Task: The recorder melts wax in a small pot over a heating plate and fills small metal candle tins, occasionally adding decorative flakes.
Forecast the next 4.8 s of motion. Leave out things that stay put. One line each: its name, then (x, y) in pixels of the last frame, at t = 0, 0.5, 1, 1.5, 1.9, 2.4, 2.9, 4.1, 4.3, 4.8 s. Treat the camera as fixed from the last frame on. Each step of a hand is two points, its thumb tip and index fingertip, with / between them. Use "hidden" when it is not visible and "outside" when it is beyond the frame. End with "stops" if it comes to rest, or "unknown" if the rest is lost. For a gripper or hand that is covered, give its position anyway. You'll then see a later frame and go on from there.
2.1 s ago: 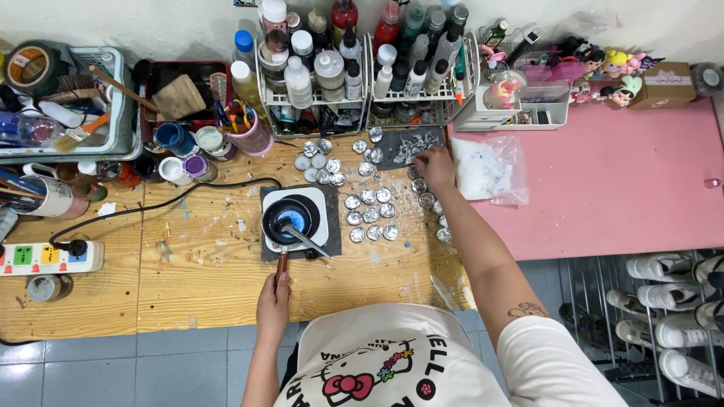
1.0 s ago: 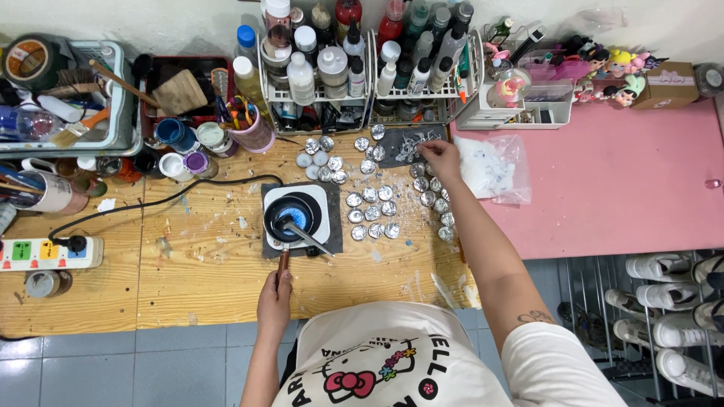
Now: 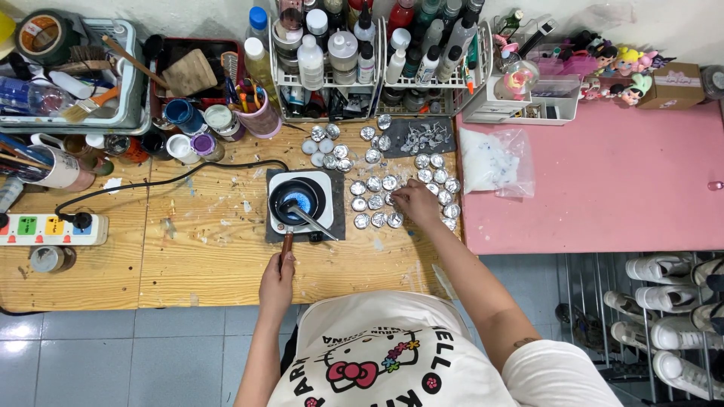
candle wick with metal tab: hidden hidden hidden hidden (428, 144) (388, 177) (388, 179) (390, 180) hidden hidden
right hand: (393, 198)/(395, 196) (394, 200)/(398, 195) (430, 145)/(432, 136) (424, 145)/(428, 141) (427, 145)/(430, 143) (389, 178)/(394, 175) (389, 180)/(393, 178) (413, 148)/(417, 146) stops

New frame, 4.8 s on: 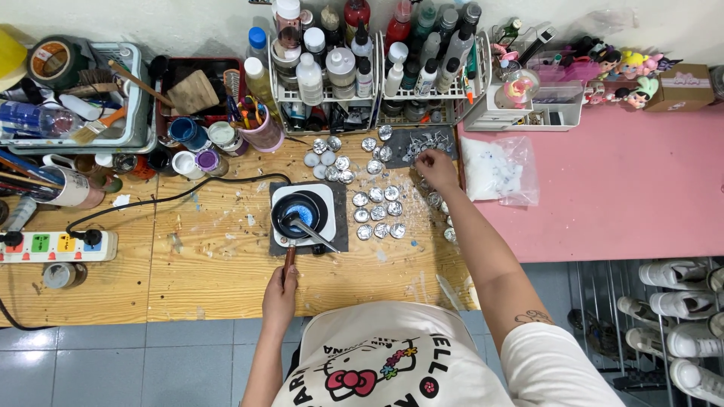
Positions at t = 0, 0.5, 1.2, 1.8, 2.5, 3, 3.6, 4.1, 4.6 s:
candle wick with metal tab: (414, 163) (393, 180) (378, 213) (377, 213) (378, 212) hidden hidden hidden hidden
candle wick with metal tab: hidden hidden hidden hidden hidden hidden (408, 161) (374, 191) (374, 194)
right hand: (417, 163)/(419, 160) (396, 183)/(399, 179) (379, 216)/(381, 212) (379, 214)/(381, 211) (432, 151)/(435, 146) (426, 150)/(428, 147) (409, 159)/(412, 157) (375, 193)/(378, 189) (376, 194)/(378, 192)

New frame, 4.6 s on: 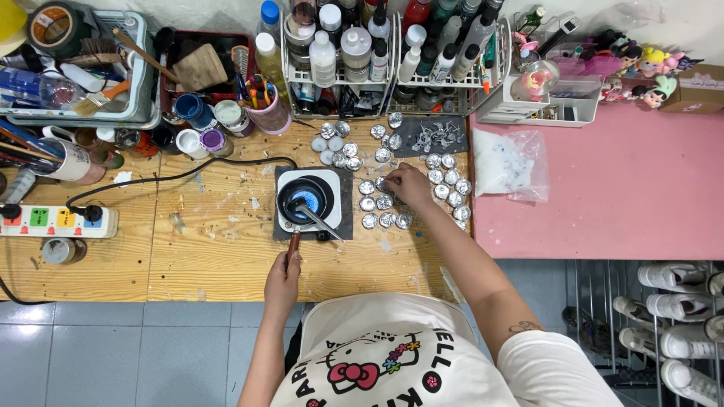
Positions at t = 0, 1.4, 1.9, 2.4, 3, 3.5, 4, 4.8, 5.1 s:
candle wick with metal tab: hidden hidden (449, 131) (408, 166) (370, 185) (367, 187) (369, 188) hidden hidden
right hand: (386, 183)/(388, 181) (452, 131)/(452, 124) (451, 129)/(452, 127) (408, 165)/(414, 169) (370, 186)/(376, 184) (366, 188)/(372, 185) (405, 159)/(408, 166) (417, 235)/(417, 232) (409, 245)/(410, 245)

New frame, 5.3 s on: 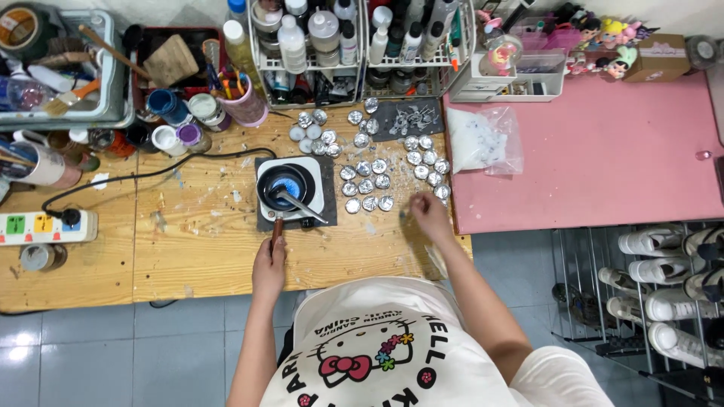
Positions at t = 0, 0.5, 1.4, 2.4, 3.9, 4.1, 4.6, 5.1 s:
candle wick with metal tab: hidden hidden hidden hidden (427, 121) (392, 162) (374, 200) (372, 201)
right hand: (412, 203)/(412, 198) (449, 123)/(443, 107) (406, 186)/(406, 184) (396, 194)/(400, 191) (427, 125)/(427, 124) (393, 165)/(394, 162) (375, 205)/(377, 200) (375, 206)/(376, 201)

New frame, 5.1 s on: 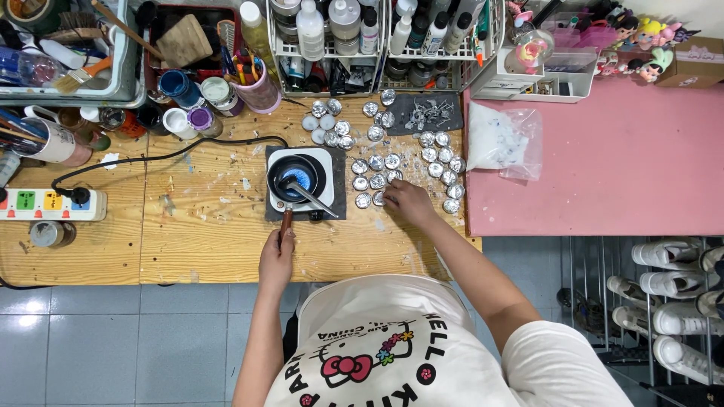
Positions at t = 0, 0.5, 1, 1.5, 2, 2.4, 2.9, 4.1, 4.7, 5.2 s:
small black pot with wooden handle: (293, 180) (293, 176) (292, 176) (291, 177) (292, 178) (292, 178) (305, 180) (321, 188) (311, 191) (324, 188)
metal spoon: (311, 199) (311, 199) (311, 199) (311, 199) (311, 199) (312, 196) (330, 185) (408, 192) (402, 191) (402, 175)
left hand: (290, 232)/(293, 233) (291, 230)/(292, 232) (290, 229)/(292, 234) (289, 231)/(293, 231) (290, 230)/(293, 232) (288, 229)/(293, 234) (300, 235)/(299, 235) (315, 242)/(311, 243) (306, 245)/(303, 245) (317, 242)/(313, 243)
right hand: (386, 203)/(388, 198) (392, 197)/(395, 195) (385, 204)/(386, 201) (383, 210)/(383, 206) (378, 201)/(384, 191) (329, 220)/(322, 203) (355, 183)/(351, 182) (443, 182)/(439, 183) (423, 193)/(422, 189) (446, 173)/(441, 173)

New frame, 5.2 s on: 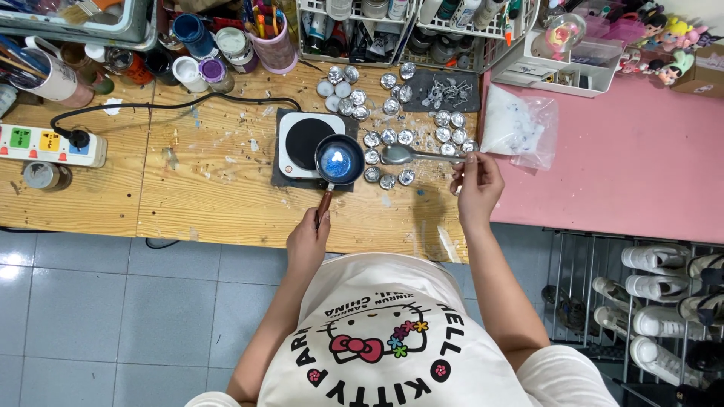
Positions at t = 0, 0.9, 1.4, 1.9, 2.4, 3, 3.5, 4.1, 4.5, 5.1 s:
small black pot with wooden handle: (339, 159) (355, 162) (356, 161) (331, 159) (319, 160) (319, 160) (321, 159) (314, 147) stops
metal spoon: (419, 155) (383, 162) (385, 164) (430, 156) (418, 171) (399, 163) (391, 149) (330, 172) stops
left hand: (328, 214)/(322, 216) (339, 217)/(334, 216) (340, 217)/(335, 218) (320, 215)/(315, 216) (310, 216)/(306, 218) (309, 215)/(306, 218) (312, 214)/(308, 216) (307, 207)/(309, 212) (302, 206)/(306, 211) (301, 205)/(304, 209)
right hand: (470, 156)/(463, 155) (421, 156)/(416, 155) (427, 154)/(420, 154) (476, 152)/(470, 152) (448, 168)/(445, 166) (425, 163)/(423, 159) (428, 162)/(425, 157) (363, 197)/(349, 182) (440, 130)/(442, 120) (451, 96)/(453, 88)

